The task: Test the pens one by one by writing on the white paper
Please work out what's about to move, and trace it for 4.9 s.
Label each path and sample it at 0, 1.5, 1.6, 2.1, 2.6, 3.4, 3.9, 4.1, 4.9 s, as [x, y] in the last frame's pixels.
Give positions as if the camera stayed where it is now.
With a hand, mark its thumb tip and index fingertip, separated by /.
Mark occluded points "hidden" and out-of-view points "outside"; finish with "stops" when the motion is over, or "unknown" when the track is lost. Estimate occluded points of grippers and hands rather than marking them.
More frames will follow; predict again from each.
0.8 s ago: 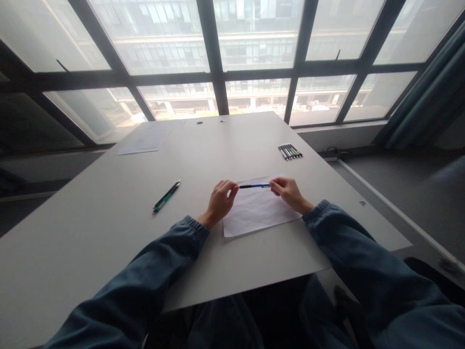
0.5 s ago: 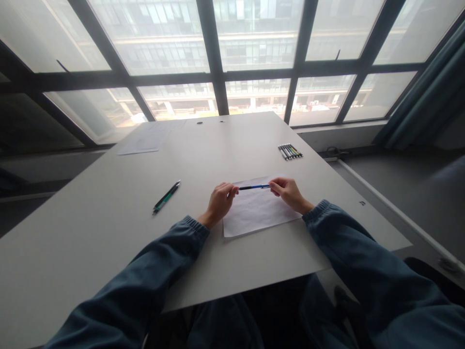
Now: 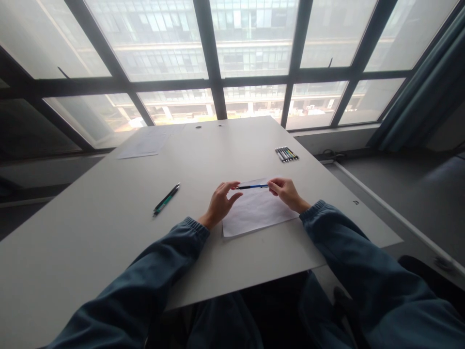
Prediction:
blue pen with black grip: [254, 186] [257, 193] [257, 194] [257, 197] [268, 191] [276, 188] [274, 189] [273, 189] [269, 190]
thin pen ink refill: hidden hidden hidden hidden [249, 192] [249, 188] [250, 185] [252, 189] [260, 196]
left hand: [243, 193]/[240, 184] [242, 194]/[246, 189] [244, 196]/[247, 191] [248, 199]/[249, 192] [242, 192]/[243, 193] [240, 190]/[241, 193] [241, 190]/[241, 193] [244, 192]/[243, 193] [245, 201]/[246, 201]
right hand: [267, 183]/[268, 188] [264, 189]/[263, 192] [263, 191]/[261, 193] [257, 198]/[256, 198] [265, 192]/[265, 191] [276, 189]/[276, 187] [261, 188]/[260, 185] [261, 187]/[260, 186] [270, 195]/[269, 197]

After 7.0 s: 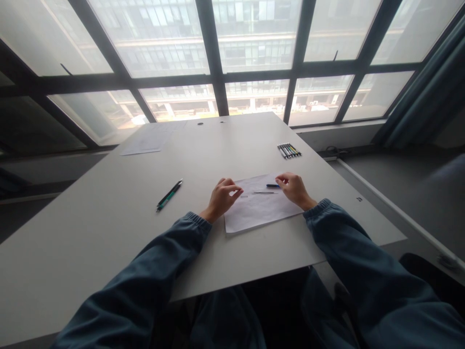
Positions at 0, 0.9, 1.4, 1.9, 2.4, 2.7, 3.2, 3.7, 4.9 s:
right hand: [277, 180]/[275, 181] [271, 192]/[270, 193] [269, 191]/[269, 192] [268, 192]/[268, 194] [266, 193]/[266, 196] [264, 196]/[262, 199] [268, 188]/[266, 191] [268, 188]/[266, 192] [265, 192]/[263, 196]

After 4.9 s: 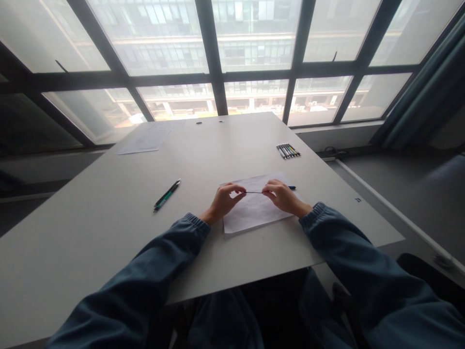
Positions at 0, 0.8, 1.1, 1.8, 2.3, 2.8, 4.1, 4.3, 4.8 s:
blue pen with black grip: [290, 187] [290, 187] [290, 187] [278, 185] [275, 183] [275, 184] [261, 191] stops
thin pen ink refill: [254, 192] [254, 195] [252, 189] [248, 184] [247, 184] [247, 185] hidden hidden hidden
right hand: [264, 192]/[262, 196] [261, 194]/[261, 199] [269, 183]/[263, 183] [278, 186]/[277, 186] [275, 183]/[274, 184] [275, 185]/[274, 185] [262, 193]/[263, 194] stops

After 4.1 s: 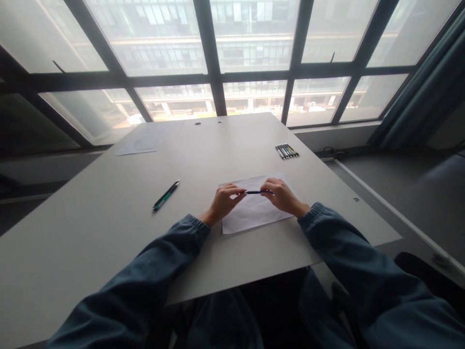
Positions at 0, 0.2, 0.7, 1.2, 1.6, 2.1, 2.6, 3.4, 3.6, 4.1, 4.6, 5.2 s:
blue pen with black grip: [260, 192] [260, 192] [260, 191] [260, 189] [260, 189] [259, 191] [259, 192] [258, 194] [258, 193] [258, 192] [255, 186] [254, 183]
left hand: [246, 194]/[247, 193] [247, 195]/[247, 189] [246, 192]/[243, 194] [245, 190]/[247, 187] [244, 190]/[244, 189] [246, 191]/[245, 191] [247, 193]/[246, 192] [246, 194]/[247, 193] [246, 194]/[247, 192] [247, 195]/[247, 187] [242, 188]/[241, 187] [241, 187]/[240, 185]
right hand: [261, 194]/[262, 194] [262, 193]/[262, 194] [261, 193]/[261, 193] [262, 192]/[262, 192] [262, 191]/[261, 192] [262, 192]/[261, 193] [261, 192]/[261, 194] [260, 195]/[259, 197] [261, 193]/[259, 195] [260, 193]/[259, 195] [266, 182]/[268, 175] [266, 183]/[268, 183]

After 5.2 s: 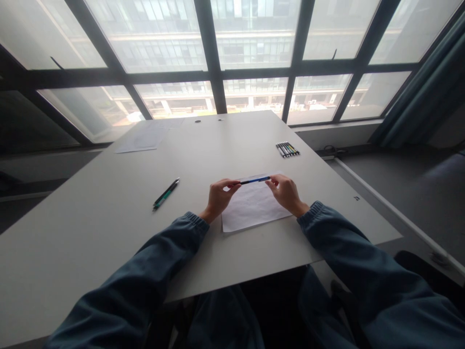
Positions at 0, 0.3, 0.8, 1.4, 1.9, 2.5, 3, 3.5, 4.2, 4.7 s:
left hand: [241, 185]/[240, 183] [242, 185]/[242, 184] [244, 189]/[242, 178] [237, 181]/[234, 199] [242, 186]/[241, 188] [236, 181]/[235, 196] [241, 185]/[239, 187] [239, 182]/[239, 192] [242, 185]/[240, 194] [243, 187]/[245, 193]

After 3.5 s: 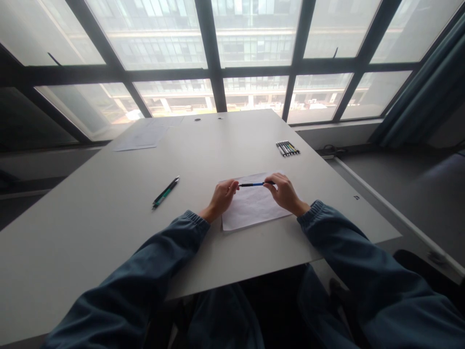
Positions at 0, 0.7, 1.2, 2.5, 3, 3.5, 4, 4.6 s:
blue pen with black grip: [256, 184] [256, 185] [258, 181] [284, 177] [281, 176] [277, 183] [278, 182] [270, 188]
left hand: [239, 181]/[239, 191] [242, 184]/[240, 193] [243, 186]/[245, 192] [238, 182]/[243, 188] [245, 192]/[247, 184] [250, 202]/[249, 187] [250, 202]/[249, 188] [250, 195]/[251, 186]
right hand: [264, 184]/[264, 185] [264, 184]/[264, 186] [271, 175]/[270, 175] [294, 162]/[278, 168] [273, 173]/[269, 175] [263, 187]/[269, 190] [265, 186]/[270, 189] [264, 188]/[261, 188]

